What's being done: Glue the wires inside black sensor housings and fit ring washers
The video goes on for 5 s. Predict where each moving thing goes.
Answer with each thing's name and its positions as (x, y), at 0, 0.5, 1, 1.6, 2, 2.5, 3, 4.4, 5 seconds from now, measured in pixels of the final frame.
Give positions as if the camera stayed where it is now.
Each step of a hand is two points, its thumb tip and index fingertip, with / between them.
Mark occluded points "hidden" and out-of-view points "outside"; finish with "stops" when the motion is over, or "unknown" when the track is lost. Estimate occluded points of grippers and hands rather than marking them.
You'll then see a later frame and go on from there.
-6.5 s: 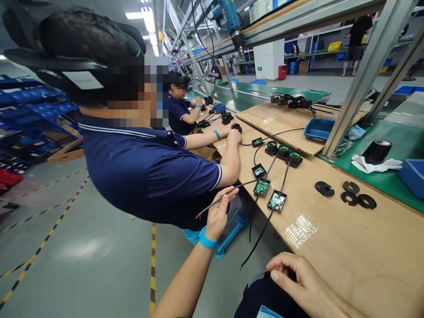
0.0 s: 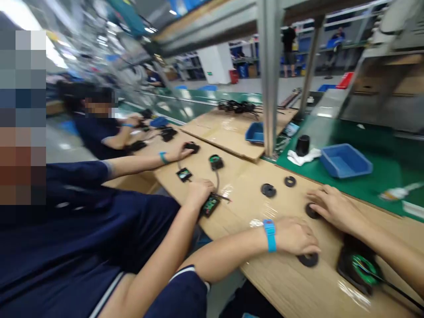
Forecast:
white glue bottle with long nozzle: (396, 193) (396, 193) outside outside outside outside hidden outside outside
black sensor housing with cable: (360, 269) (360, 269) (360, 272) (378, 298) (369, 293) (374, 299) stops
black slotted ring washer: (308, 257) (317, 238) stops
left hand: (322, 257)/(312, 249) (309, 242)/(317, 231) (370, 307)/(359, 258) outside/(396, 315) outside/(383, 306) outside/(377, 300) outside/(370, 304) outside/(362, 306) outside/(369, 305)
right hand: (315, 205)/(310, 198) (407, 212)/(422, 209) outside outside outside outside unknown

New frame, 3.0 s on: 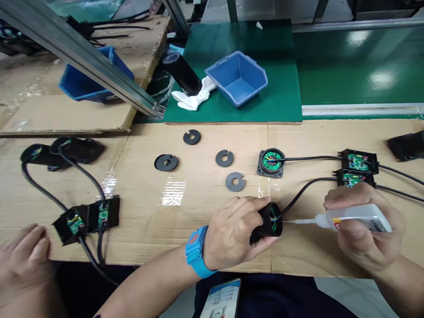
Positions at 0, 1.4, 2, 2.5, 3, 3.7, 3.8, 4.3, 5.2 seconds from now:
white glue bottle with long nozzle: hidden (343, 221) (342, 220) (342, 221) (343, 225) (343, 227) (343, 226) (360, 214) (345, 216)
black sensor housing with cable: (268, 222) (268, 222) (267, 221) (267, 223) (266, 226) (266, 226) (266, 226) (266, 223) (282, 227)
left hand: (276, 233)/(265, 226) (275, 232)/(262, 229) (275, 234)/(265, 227) (277, 236)/(264, 224) (279, 243)/(260, 218) (278, 245)/(259, 217) (279, 246)/(259, 217) (278, 243)/(261, 211) (288, 260)/(274, 207)

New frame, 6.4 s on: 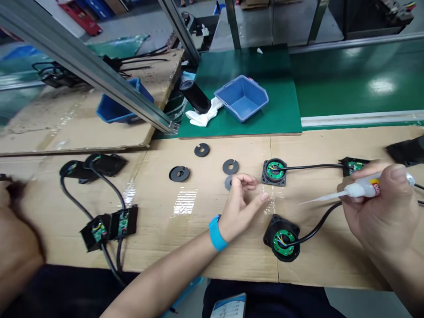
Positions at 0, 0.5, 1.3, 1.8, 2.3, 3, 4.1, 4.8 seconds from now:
white glue bottle with long nozzle: (374, 185) (367, 176) (346, 196) (346, 201) (355, 186) (328, 193) (338, 155) (287, 114)
black sensor housing with cable: (274, 171) (276, 188) (275, 202) (272, 204) (275, 196) (279, 200) (275, 191) (275, 190)
left hand: (266, 194)/(254, 182) (281, 197)/(278, 176) (272, 204)/(280, 185) (280, 213)/(279, 184) (284, 215)/(280, 182) (288, 219)/(283, 183) (270, 204)/(264, 170) (230, 183)/(228, 179)
right hand: (400, 162)/(358, 180) (377, 159)/(352, 173) (323, 193)/(324, 192) (322, 199)/(323, 191) (348, 183)/(332, 182) (308, 196)/(311, 185) (345, 151)/(333, 149) (287, 121)/(301, 100)

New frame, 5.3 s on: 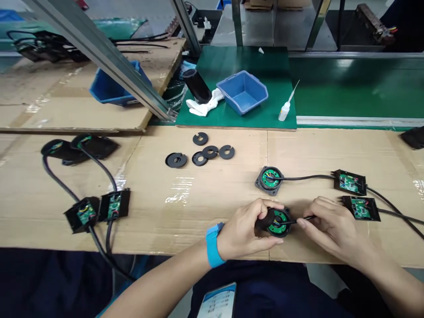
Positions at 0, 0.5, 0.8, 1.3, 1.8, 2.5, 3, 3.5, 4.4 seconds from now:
black slotted ring washer: (266, 219) (266, 224) (253, 228) (281, 226) (281, 222) (277, 219) stops
left hand: (285, 245)/(261, 226) (292, 243)/(265, 231) (259, 241)/(254, 236) (284, 241)/(285, 218) (281, 235)/(289, 211) (276, 232)/(285, 212) (278, 217)/(281, 195) (286, 212)/(286, 202) (273, 227)/(285, 209)
right hand: (300, 220)/(307, 222) (301, 220)/(306, 228) (301, 217)/(304, 222) (300, 215)/(303, 221) (315, 246)/(321, 251) (286, 224)/(290, 215) (287, 222)/(293, 217) (284, 226)/(291, 212) (284, 224)/(291, 211)

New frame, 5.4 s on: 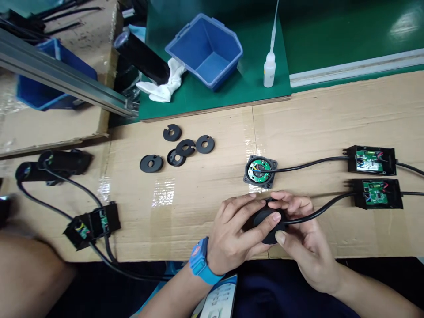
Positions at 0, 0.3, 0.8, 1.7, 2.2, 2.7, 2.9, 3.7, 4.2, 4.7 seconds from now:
black sensor housing with cable: (260, 171) (260, 171) (258, 176) stops
black slotted ring washer: (205, 144) (205, 144) (205, 144) (205, 144) (205, 144) (205, 144) (209, 147) (249, 142) (249, 175) (254, 177)
left hand: (274, 237)/(277, 216) (274, 255)/(274, 220) (264, 189)/(256, 170) (263, 189)/(260, 175) (265, 195)/(262, 175) (213, 152)/(194, 134) (217, 152)/(207, 140) (247, 153)/(245, 129) (249, 190)/(252, 157) (253, 194)/(252, 162)
right hand: (279, 228)/(286, 214) (281, 229)/(286, 213) (281, 229)/(285, 192) (341, 238)/(335, 224) (284, 172)/(291, 177) (284, 173)/(290, 176) (283, 169)/(290, 175) (280, 171)/(287, 176) (280, 168)/(284, 173) (292, 177)/(294, 181)

